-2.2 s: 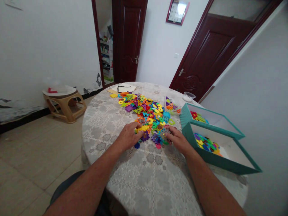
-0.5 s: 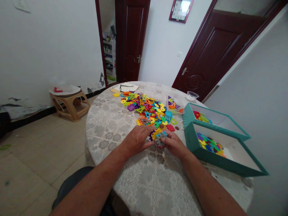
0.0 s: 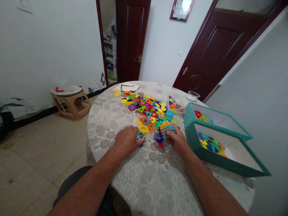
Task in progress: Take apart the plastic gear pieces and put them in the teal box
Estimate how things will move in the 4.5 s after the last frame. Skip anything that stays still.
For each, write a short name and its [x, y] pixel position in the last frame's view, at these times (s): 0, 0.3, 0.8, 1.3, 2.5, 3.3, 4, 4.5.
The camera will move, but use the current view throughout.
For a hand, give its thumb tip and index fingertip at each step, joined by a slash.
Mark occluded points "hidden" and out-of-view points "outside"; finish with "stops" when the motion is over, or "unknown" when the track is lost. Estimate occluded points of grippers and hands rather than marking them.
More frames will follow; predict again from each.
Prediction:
bunch of blue, grey and yellow gears: [165, 130] [164, 130] [162, 133] [174, 123] hidden hidden hidden hidden
bunch of purple and yellow gear rings: hidden hidden hidden [161, 136] [159, 136] [156, 136] [159, 136] [203, 115]
left hand: [144, 140]/[138, 135] [144, 138]/[138, 136] [148, 130]/[144, 135] [151, 129]/[148, 134] [140, 128]/[141, 127] [146, 136]/[150, 125] [152, 141]/[158, 128] [142, 129]/[144, 126]
right hand: [167, 132]/[166, 127] [165, 132]/[166, 128] [164, 136]/[162, 129] [175, 127]/[174, 122] [159, 141]/[158, 132] [160, 139]/[159, 136] [161, 137]/[163, 137] [203, 116]/[207, 108]

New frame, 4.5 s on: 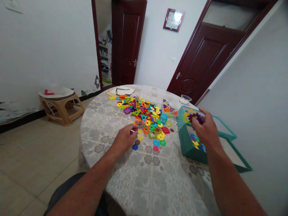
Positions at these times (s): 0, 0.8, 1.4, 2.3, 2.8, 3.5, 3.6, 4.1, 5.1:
bunch of yellow and lime gears: [160, 136] [155, 135] [146, 140] [157, 136] [162, 134] [148, 142] [151, 144] [196, 115] hidden
left hand: [137, 133]/[139, 130] [134, 130]/[136, 130] [148, 143]/[149, 141] [138, 134]/[140, 129] [140, 134]/[141, 129] [147, 145]/[151, 136] [149, 147]/[152, 136] [138, 142]/[136, 138] [136, 146]/[141, 142]
right hand: [193, 119]/[197, 112] [155, 141]/[152, 136] [147, 150]/[143, 146] [157, 138]/[159, 129] [167, 132]/[161, 133] [149, 147]/[148, 138] [151, 147]/[149, 140] [199, 117]/[199, 113] [162, 149]/[161, 147]

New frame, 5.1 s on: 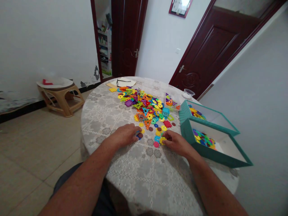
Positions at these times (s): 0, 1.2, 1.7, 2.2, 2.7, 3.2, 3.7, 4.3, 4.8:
stack of pink, blue and yellow discs: [159, 141] [155, 148] [153, 144] [157, 137] [174, 109] [206, 128] hidden hidden hidden
stack of blue and brown discs: [139, 136] [141, 135] [142, 134] [142, 134] [140, 134] [144, 135] [138, 128] [139, 129] [139, 130]
left hand: [138, 139]/[142, 135] [138, 138]/[142, 138] [142, 134]/[143, 134] [143, 138]/[144, 137] [138, 138]/[140, 136] [142, 137]/[144, 138] [136, 127]/[137, 129] [139, 130]/[139, 127] [138, 131]/[139, 130]
right hand: [164, 142]/[163, 140] [157, 150]/[152, 144] [153, 147]/[151, 140] [157, 141]/[156, 141] [172, 112]/[172, 112] [207, 129]/[206, 128] [166, 139]/[167, 138] [163, 139]/[163, 139] [161, 140]/[163, 137]

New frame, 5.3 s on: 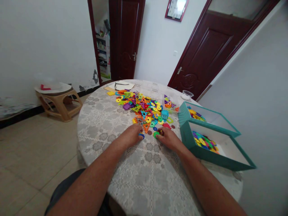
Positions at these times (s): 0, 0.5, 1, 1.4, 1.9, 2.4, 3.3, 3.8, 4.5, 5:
stack of blue and brown discs: [141, 136] [142, 135] [145, 137] [144, 136] [148, 136] [151, 135] hidden hidden hidden hidden
left hand: [142, 137]/[143, 134] [141, 137]/[144, 135] [143, 140]/[146, 139] [143, 139]/[145, 138] [147, 140]/[149, 136] [146, 138]/[149, 136] [142, 133]/[143, 135] [142, 133]/[143, 135] stops
right hand: [157, 135]/[157, 134] [157, 136]/[157, 133] [157, 138]/[153, 133] [158, 139]/[157, 139] [151, 142]/[150, 140] [157, 137]/[157, 137] [193, 126]/[191, 124] [172, 129]/[170, 126] [166, 132]/[164, 132] [161, 133]/[161, 130]

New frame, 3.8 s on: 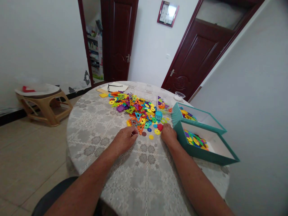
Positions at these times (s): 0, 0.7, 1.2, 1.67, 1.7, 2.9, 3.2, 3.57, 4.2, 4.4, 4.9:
bunch of yellow, brown and blue discs: [157, 131] [155, 133] [156, 131] [155, 126] [155, 126] [153, 130] [152, 137] [154, 135] hidden hidden hidden
left hand: [136, 135]/[137, 137] [134, 136]/[136, 138] [134, 136]/[135, 138] [135, 137]/[136, 139] [135, 137]/[136, 139] [134, 137]/[135, 139] [134, 137]/[135, 139] [133, 136]/[134, 138] [130, 133]/[131, 134] [130, 133]/[132, 134] [128, 131]/[129, 133]
right hand: [166, 130]/[164, 127] [160, 133]/[159, 133] [156, 134]/[156, 131] [155, 128]/[154, 124] [155, 127]/[154, 124] [152, 132]/[151, 129] [153, 140]/[152, 138] [156, 137]/[155, 135] [184, 125]/[182, 121] [155, 131]/[153, 128] [148, 137]/[146, 136]

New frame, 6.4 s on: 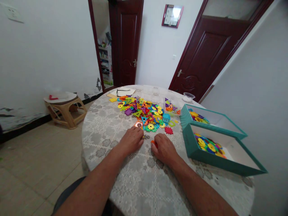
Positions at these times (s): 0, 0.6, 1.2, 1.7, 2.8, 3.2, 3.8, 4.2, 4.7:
orange triangle gear: [153, 142] [154, 135] [154, 138] [170, 106] hidden hidden hidden hidden hidden
red square gear: [168, 130] [168, 130] [168, 130] [168, 130] [156, 140] [152, 144] [152, 144] [152, 144] [154, 146]
yellow flower gear: [151, 127] [151, 127] [151, 127] [151, 127] [153, 147] [148, 150] stops
cluster of teal and green gears: [151, 128] [151, 128] [151, 128] [151, 128] [150, 137] [148, 138] [148, 138] [146, 136] [148, 135]
turquoise gear cube: [166, 118] [166, 118] [166, 118] [166, 118] [166, 118] [162, 116] [158, 130] [165, 130] [157, 136]
left hand: [142, 141]/[142, 140] [144, 136]/[146, 138] [146, 139]/[147, 136] [137, 138]/[139, 134] [137, 143]/[138, 139] [141, 147]/[143, 133] [144, 149]/[145, 137] [139, 141]/[142, 136] [145, 144]/[147, 140]
right hand: [154, 143]/[155, 144] [156, 134]/[155, 139] [151, 141]/[149, 139] [173, 108]/[172, 103] [160, 137]/[155, 131] [163, 116]/[165, 115] [160, 133]/[159, 129] [164, 133]/[162, 132] [157, 140]/[157, 133]

